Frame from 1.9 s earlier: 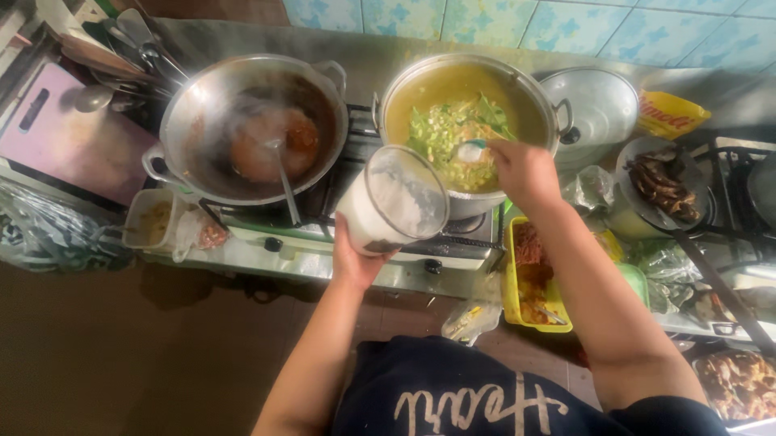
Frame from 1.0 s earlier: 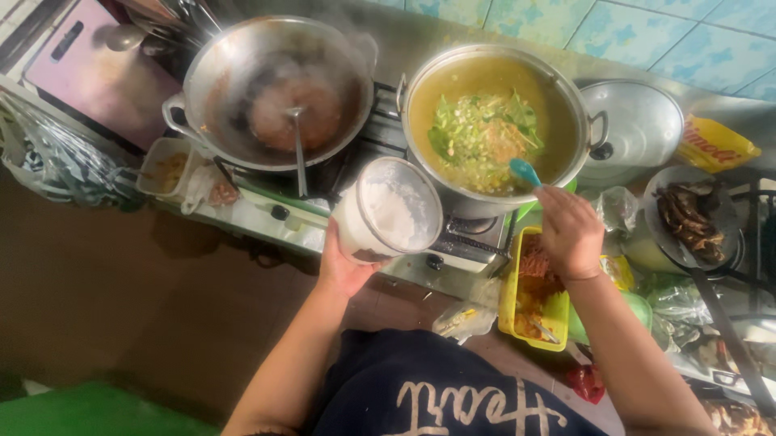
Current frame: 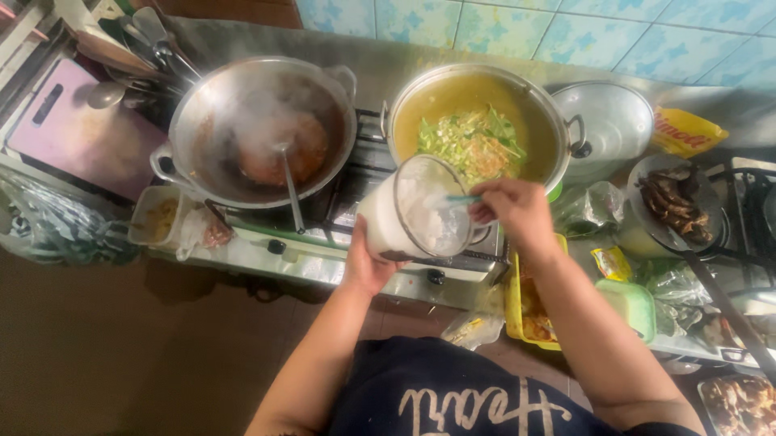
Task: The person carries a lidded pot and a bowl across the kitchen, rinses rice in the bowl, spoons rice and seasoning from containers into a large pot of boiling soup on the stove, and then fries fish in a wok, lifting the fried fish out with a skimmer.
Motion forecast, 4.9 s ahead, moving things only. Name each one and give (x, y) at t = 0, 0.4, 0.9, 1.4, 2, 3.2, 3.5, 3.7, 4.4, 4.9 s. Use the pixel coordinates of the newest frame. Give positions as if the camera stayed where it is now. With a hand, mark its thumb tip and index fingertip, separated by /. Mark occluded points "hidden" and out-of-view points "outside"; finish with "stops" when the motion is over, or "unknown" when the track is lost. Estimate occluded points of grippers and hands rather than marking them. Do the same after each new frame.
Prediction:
round clear tub of white seasoning: (416, 211) (405, 208) (424, 221) (421, 213) (398, 217) (432, 264) (481, 312) (531, 340) (670, 424) (637, 368)
teal plastic spoon: (456, 200) (497, 136) (435, 220) (447, 211) (507, 144) outside stops
left hand: (356, 216)/(391, 211) (346, 218)/(383, 208) (370, 223)/(402, 214) (362, 219)/(398, 214) (339, 224)/(379, 215) (381, 249)/(418, 243) (438, 287)/(466, 279) (488, 297)/(514, 307) (598, 330)/(580, 325) (587, 306)/(581, 302)
right hand: (490, 194)/(475, 190) (516, 158)/(506, 145) (450, 222)/(437, 215) (476, 203)/(461, 201) (520, 157)/(513, 143) (470, 261)/(481, 233) (523, 310)/(532, 306) (584, 344)/(592, 342) outside (684, 385)/(685, 378)

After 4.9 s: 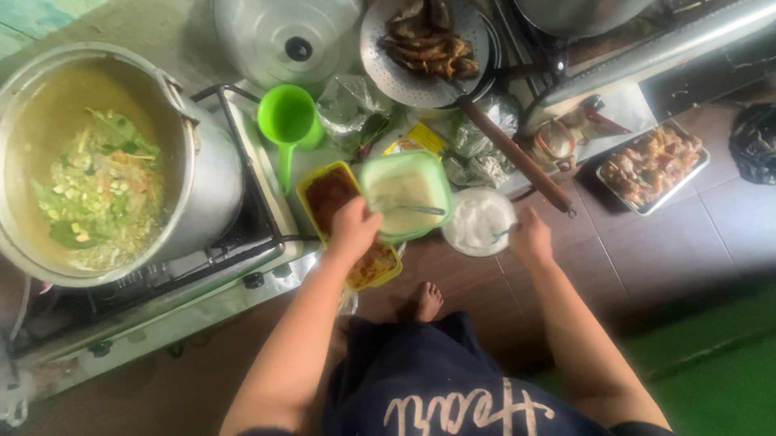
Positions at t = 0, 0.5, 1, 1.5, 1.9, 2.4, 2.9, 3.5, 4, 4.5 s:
round clear tub of white seasoning: (479, 222) (414, 197) (373, 229) (307, 279) stops
square light green container: (405, 195) (330, 225) (312, 234) (148, 359) (136, 352) (119, 335) (80, 300) (66, 299) (39, 291) (43, 296)
metal tablespoon: (410, 207) (410, 207) (410, 207) (410, 207) (237, 276) (252, 256) (200, 149) (197, 221) (160, 135) (167, 215)
left hand: (381, 213)/(378, 209) (309, 250)/(304, 255) (258, 252)/(268, 246) (128, 348)/(181, 299) (92, 370)/(148, 314) (87, 358)/(132, 305) (53, 342)/(98, 293) (50, 340)/(84, 295) (25, 346)/(65, 294) (35, 341)/(64, 295)
right hand: (517, 215)/(517, 206) (409, 191)/(422, 180) (360, 217)/(357, 172) (185, 327)/(168, 277) (128, 384)/(134, 369) (135, 355)/(140, 344) (105, 223)/(97, 209) (89, 288)/(92, 289) (71, 182)/(59, 176) (73, 257)/(82, 257)

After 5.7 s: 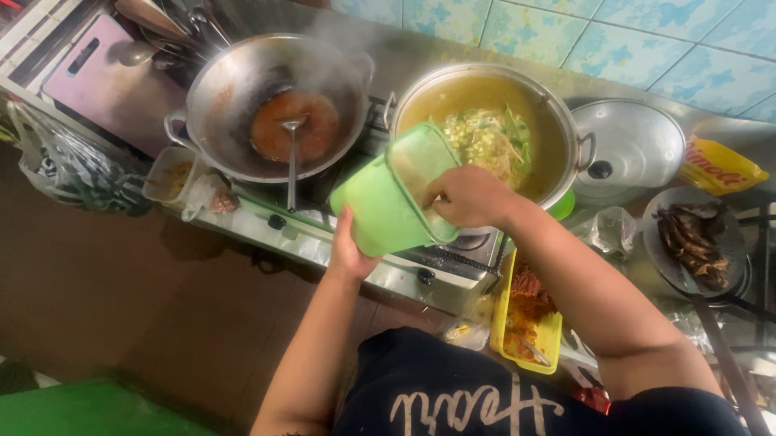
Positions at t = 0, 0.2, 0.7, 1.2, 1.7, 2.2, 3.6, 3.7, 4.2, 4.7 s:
square light green container: (398, 191) (395, 192) (379, 187) (396, 193) (375, 186) (389, 195) (389, 206) (390, 213) (387, 219) (350, 205)
metal tablespoon: (432, 202) (433, 202) (470, 119) (432, 204) (485, 139) (430, 201) (441, 189) (441, 202) (458, 212) (439, 180)
left hand: (344, 204)/(373, 194) (341, 205)/(368, 193) (318, 206)/(353, 191) (344, 205)/(372, 195) (316, 205)/(351, 191) (338, 205)/(365, 194) (325, 216)/(367, 207) (331, 220)/(370, 213) (333, 218)/(369, 213) (287, 217)/(328, 203)
right hand: (438, 205)/(428, 206) (443, 197)/(432, 196) (500, 139)/(489, 126) (436, 209)/(426, 208) (512, 149)/(502, 135) (432, 207)/(425, 206) (452, 206)/(440, 198) (440, 220)/(434, 216) (419, 233)/(415, 225) (403, 207)/(400, 200)

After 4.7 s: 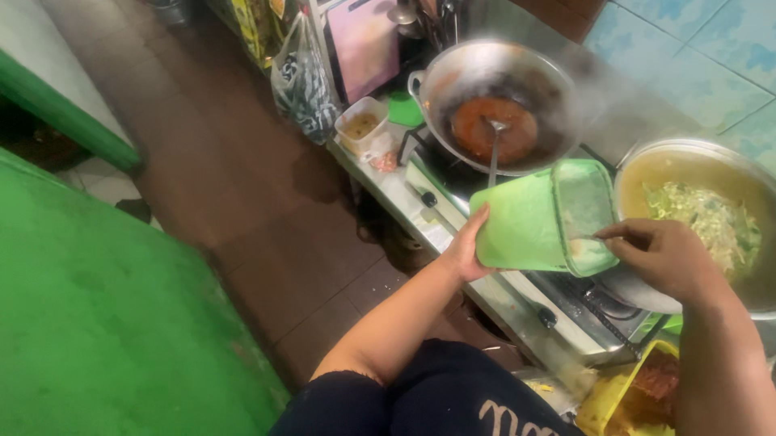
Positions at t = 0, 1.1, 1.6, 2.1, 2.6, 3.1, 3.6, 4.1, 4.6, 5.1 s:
square light green container: (546, 219) (578, 262) (659, 404) outside outside outside outside stops
metal tablespoon: (590, 239) (640, 256) (607, 408) outside stops
left hand: (484, 202)/(518, 208) (510, 224)/(544, 237) (613, 342)/(629, 364) outside outside/(694, 433) (691, 406)/(695, 399) outside/(703, 423) outside outside outside
right hand: (611, 247)/(603, 238) (700, 296)/(697, 276) outside outside outside outside outside outside outside outside

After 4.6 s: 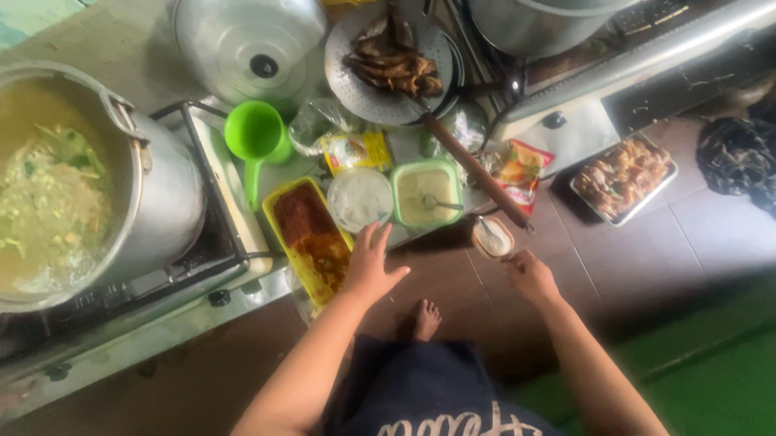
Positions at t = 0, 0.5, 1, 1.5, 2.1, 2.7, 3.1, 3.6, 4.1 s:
small brown seasoning mug: (492, 237) (416, 265) (210, 321) (65, 385) outside outside outside outside outside
small metal teaspoon: (487, 229) (487, 229) (367, 244) (210, 263) (139, 238) (151, 167) (108, 174) (161, 169) (115, 167)
left hand: (408, 270)/(388, 223) (412, 301)/(400, 231) (250, 338)/(212, 290) (122, 380)/(55, 355) (39, 352)/outside outside outside outside outside
right hand: (504, 261)/(508, 258) (465, 280)/(459, 262) (196, 352)/(170, 339) (80, 375)/(78, 351) outside (30, 189)/(35, 194) outside (11, 213)/(25, 213) outside

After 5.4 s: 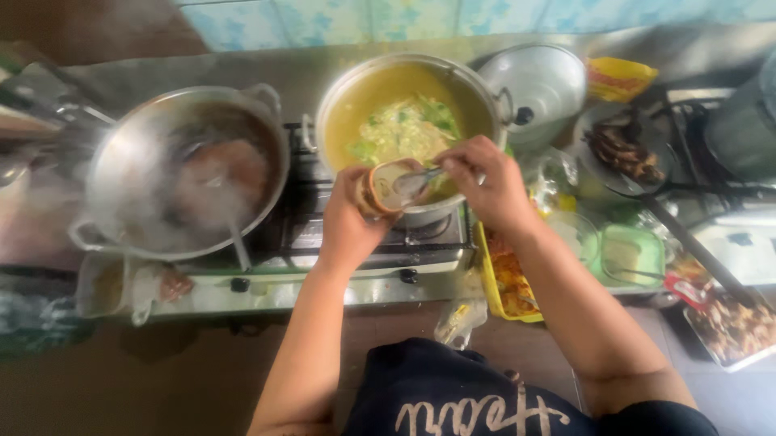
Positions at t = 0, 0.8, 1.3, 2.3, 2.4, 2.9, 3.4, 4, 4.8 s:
small brown seasoning mug: (389, 188) (644, 333) (760, 359) (698, 263) (695, 261) (695, 261) hidden hidden hidden
small metal teaspoon: (420, 179) (677, 266) (677, 266) (677, 266) (677, 266) hidden hidden hidden hidden
red seasoning packet: (687, 280) (687, 280) (687, 280) (625, 360) (616, 353) (601, 260) (508, 175) (489, 106) (481, 111)
left hand: (399, 211)/(369, 172) (619, 354)/(625, 311) (672, 308)/(658, 308) (617, 357)/(609, 360) (607, 350)/(598, 351) (606, 249)/(601, 249) (496, 200)/(501, 192) (446, 234)/(446, 218) (417, 250)/(417, 233)
right hand: (446, 166)/(440, 154) (647, 368)/(648, 356) (742, 394)/(749, 393) (686, 289)/(691, 284) (670, 311)/(678, 307) (580, 282)/(582, 255) (541, 230)/(533, 200) (491, 142)/(501, 129) (485, 134)/(492, 128)

